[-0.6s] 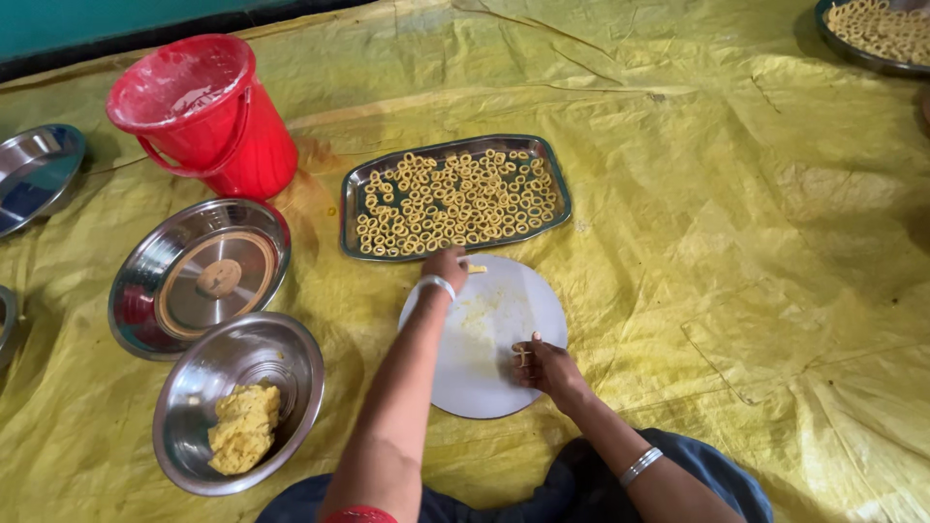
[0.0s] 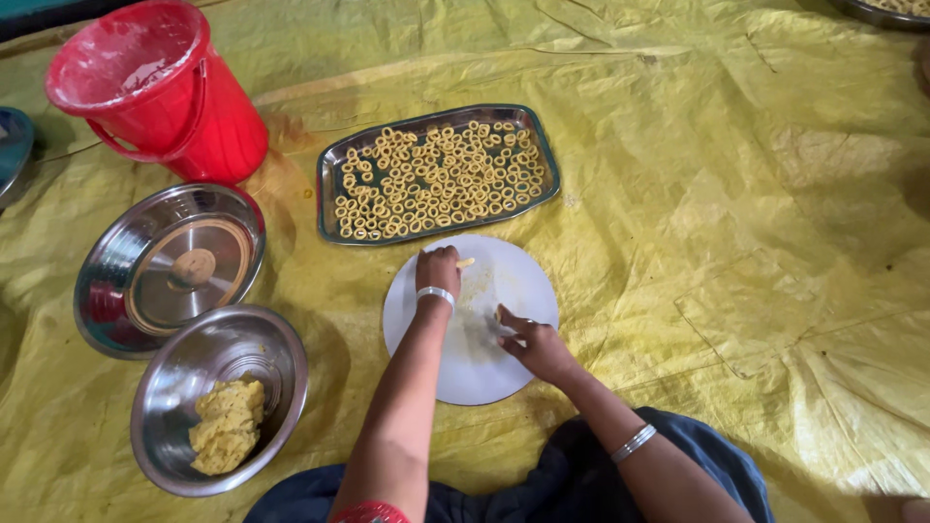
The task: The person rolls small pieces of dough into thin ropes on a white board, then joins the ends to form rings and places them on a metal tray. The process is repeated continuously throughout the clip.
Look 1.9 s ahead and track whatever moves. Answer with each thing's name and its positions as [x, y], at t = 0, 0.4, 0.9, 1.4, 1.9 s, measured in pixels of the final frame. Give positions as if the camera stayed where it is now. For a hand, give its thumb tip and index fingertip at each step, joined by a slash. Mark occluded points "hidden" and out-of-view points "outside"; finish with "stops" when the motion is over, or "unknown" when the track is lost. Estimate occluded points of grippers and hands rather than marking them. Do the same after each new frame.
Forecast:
small yellow dough piece: [465, 263] [438, 338] hidden hidden hidden
thin dough rope: [498, 318] [487, 340] hidden hidden hidden
left hand: [457, 268]/[455, 261] [438, 347]/[435, 337] [527, 357]/[481, 320] [471, 305]/[422, 288] [475, 293]/[427, 260]
right hand: [501, 343]/[499, 311] [502, 338]/[495, 313] [554, 311]/[544, 296] [559, 300]/[551, 291] [557, 311]/[550, 300]

